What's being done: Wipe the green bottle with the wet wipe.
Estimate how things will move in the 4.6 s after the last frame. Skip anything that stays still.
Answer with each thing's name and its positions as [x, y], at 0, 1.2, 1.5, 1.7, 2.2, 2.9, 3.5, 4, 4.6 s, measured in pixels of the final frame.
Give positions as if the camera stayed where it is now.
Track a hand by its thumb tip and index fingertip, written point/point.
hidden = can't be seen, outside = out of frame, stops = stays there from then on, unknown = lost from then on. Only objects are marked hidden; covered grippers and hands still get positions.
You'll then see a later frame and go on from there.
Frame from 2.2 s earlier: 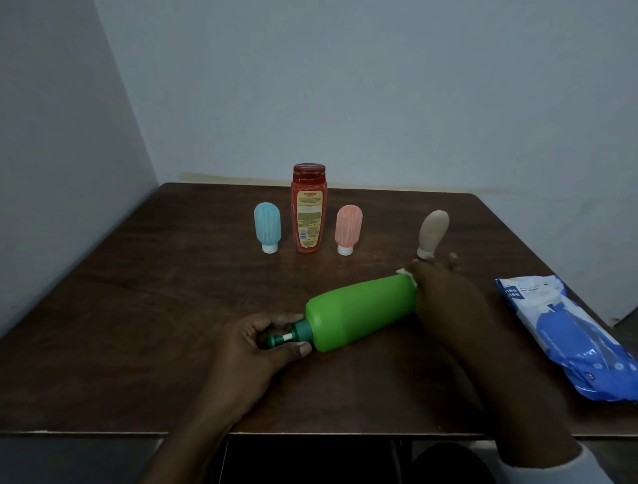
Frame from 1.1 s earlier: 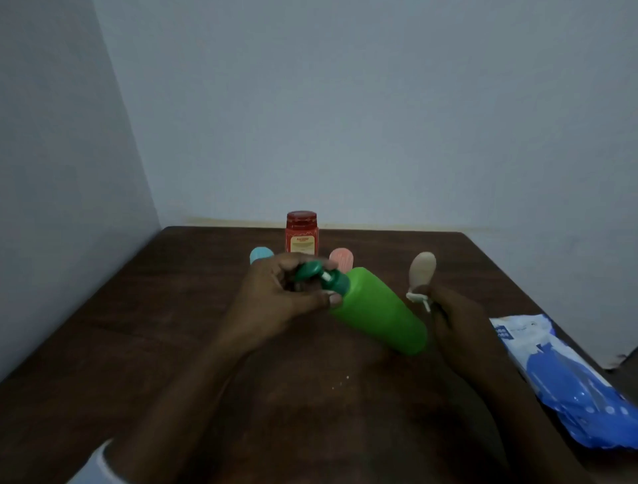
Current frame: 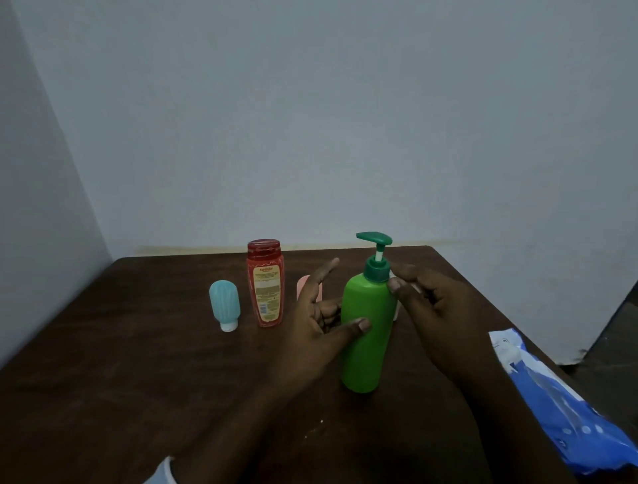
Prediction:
green pump bottle: [367, 323] [371, 336] [371, 335] [369, 335] [369, 334] [369, 336] [374, 334] [385, 336] [361, 322]
white wet wipe: [395, 280] [402, 286] [398, 290] [393, 286] [387, 284] [392, 285] [400, 280] [416, 284] [443, 348]
left hand: [363, 323]/[336, 262] [360, 324]/[359, 306] [374, 339]/[357, 294] [373, 338]/[359, 297] [367, 337]/[357, 303] [371, 340]/[361, 303] [376, 349]/[372, 316] [391, 327]/[386, 317] [362, 297]/[359, 303]
right hand: [399, 281]/[388, 264] [403, 289]/[393, 273] [401, 294]/[391, 279] [404, 300]/[394, 293] [404, 292]/[389, 286] [409, 295]/[396, 287] [418, 289]/[405, 281] [428, 307]/[415, 289] [466, 379]/[450, 356]

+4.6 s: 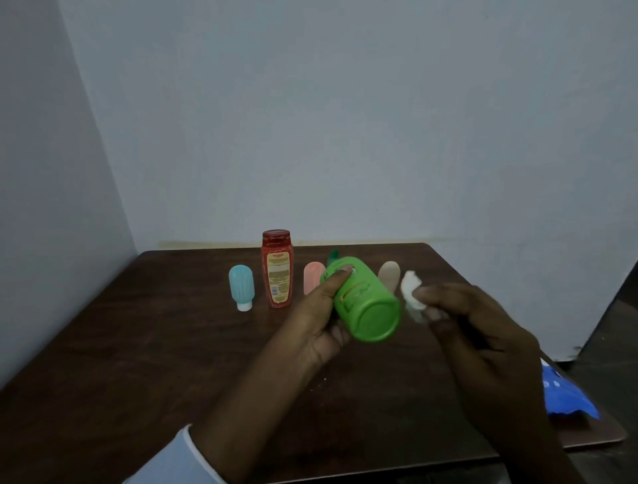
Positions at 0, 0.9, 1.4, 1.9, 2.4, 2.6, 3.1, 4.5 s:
green pump bottle: [357, 292] [360, 300] [365, 297] [350, 287] [350, 303] [349, 303] [346, 306] [333, 303]
white wet wipe: [413, 293] [385, 291] [409, 287] [420, 303] [379, 280] [354, 269] [348, 265] [343, 310]
left hand: [357, 270]/[356, 279] [361, 275]/[369, 288] [362, 276]/[367, 285] [360, 286]/[351, 272] [357, 309]/[351, 286] [351, 295]/[348, 284] [323, 279]/[357, 285] [307, 276]/[353, 291]
right hand: [429, 315]/[417, 297] [397, 316]/[385, 293] [423, 315]/[412, 294] [437, 311]/[422, 301] [390, 295]/[380, 278] [366, 289]/[360, 270] [357, 290]/[348, 273] [351, 332]/[341, 318]

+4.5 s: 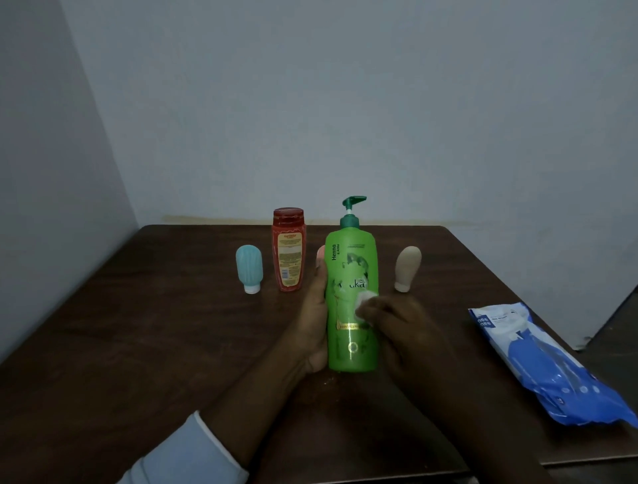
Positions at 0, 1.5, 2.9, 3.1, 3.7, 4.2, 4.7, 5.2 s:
green pump bottle: [352, 292] [387, 308] [386, 312] [388, 315] [396, 306] [397, 301] [380, 275] [376, 257]
white wet wipe: [365, 301] [441, 292] [411, 261] [415, 252] [444, 286] [426, 300] [418, 311] [412, 321]
left hand: [323, 261]/[374, 280] [381, 333]/[374, 292] [397, 329]/[377, 288] [404, 330]/[382, 287] [398, 327]/[378, 272] [411, 339]/[381, 276] [367, 317]/[362, 281] [377, 305]/[360, 279]
right hand: [374, 327]/[361, 310] [455, 290]/[453, 272] [415, 286]/[405, 268] [417, 276]/[409, 257] [455, 285]/[449, 278] [431, 296]/[425, 288] [398, 332]/[390, 330] [405, 319]/[405, 325]

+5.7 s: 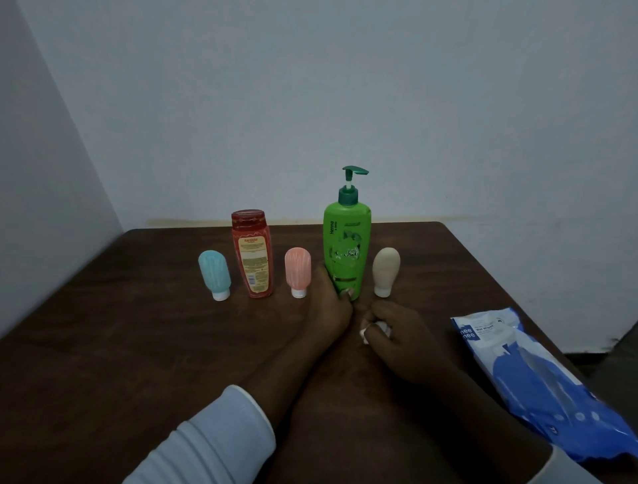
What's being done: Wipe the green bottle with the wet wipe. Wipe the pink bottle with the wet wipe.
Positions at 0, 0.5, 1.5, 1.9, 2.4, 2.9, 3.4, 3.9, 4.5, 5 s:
white wet wipe: [375, 331] [372, 332] [322, 266] [326, 272] [333, 269] [305, 304] [281, 339] [280, 328] [279, 345] [267, 342]
small pink bottle with white cap: [298, 271] [298, 271] [298, 271] [299, 270] [301, 289] [288, 342] [287, 354] stops
left hand: [348, 292]/[336, 270] [344, 291]/[335, 270] [308, 298]/[288, 284] [311, 289]/[292, 274] [290, 315]/[274, 263] [261, 330]/[274, 309] [264, 337]/[279, 320] [265, 338]/[279, 320] [267, 335]/[279, 322] [270, 330]/[280, 322]
right hand: [369, 327]/[368, 333] [367, 329]/[366, 335] [332, 268]/[319, 258] [337, 284]/[324, 264] [354, 277]/[337, 257] [323, 306]/[305, 291] [298, 351]/[280, 342] [296, 339]/[284, 330] [301, 362]/[281, 353] [287, 352]/[275, 340]

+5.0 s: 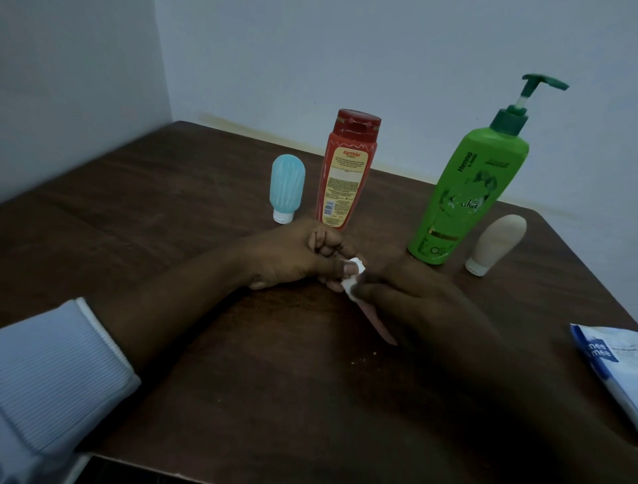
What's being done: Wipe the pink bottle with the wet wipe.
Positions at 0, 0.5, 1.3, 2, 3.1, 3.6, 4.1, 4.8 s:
white wet wipe: [351, 286] [370, 298] [373, 282] [393, 307] [364, 302] [362, 276] [414, 272] [408, 275]
small pink bottle with white cap: [371, 309] [369, 303] [376, 307] [375, 306] [368, 292] [372, 300] [385, 307] [387, 303]
left hand: [349, 273]/[359, 268] [346, 275]/[359, 268] [342, 281]/[364, 263] [343, 278]/[363, 262] [352, 266]/[363, 265] [356, 265]/[360, 270] [348, 279]/[369, 262] [349, 271]/[370, 252]
right hand: [378, 305]/[360, 286] [383, 314]/[373, 303] [400, 290]/[377, 281] [417, 322]/[395, 319] [392, 320]/[369, 319] [401, 305]/[374, 292] [438, 269]/[414, 271] [420, 271]/[404, 267]

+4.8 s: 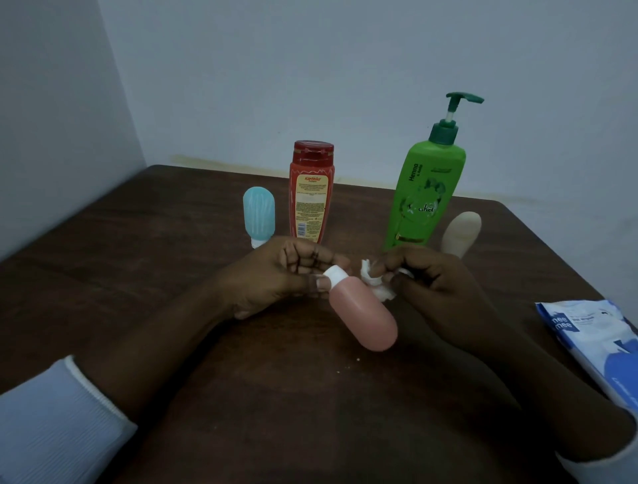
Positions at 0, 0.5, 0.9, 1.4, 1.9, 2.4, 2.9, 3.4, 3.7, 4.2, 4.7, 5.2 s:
white wet wipe: [377, 281] [393, 266] [413, 251] [398, 237] [352, 268] [390, 245] [351, 281] [359, 294] [348, 280] [355, 293] [347, 313] [381, 341]
small pink bottle with white cap: [362, 310] [355, 274] [363, 254] [370, 258] [356, 238] [351, 301] [354, 299] [352, 300] [352, 304] [350, 305] [347, 300] [354, 305]
left hand: [325, 286]/[342, 265] [317, 256]/[331, 235] [320, 255]/[330, 236] [360, 299]/[359, 267] [346, 261]/[358, 263] [330, 255]/[334, 280] [327, 273]/[339, 271] stops
right hand: [387, 277]/[372, 276] [381, 291]/[374, 261] [387, 276]/[395, 241] [398, 256]/[393, 236] [378, 285]/[361, 270] [407, 260]/[391, 245] [378, 295]/[354, 281] [380, 309]/[359, 302] [368, 297]/[347, 285] [371, 312]/[353, 306] [368, 315]/[353, 313] [394, 324]/[381, 332]

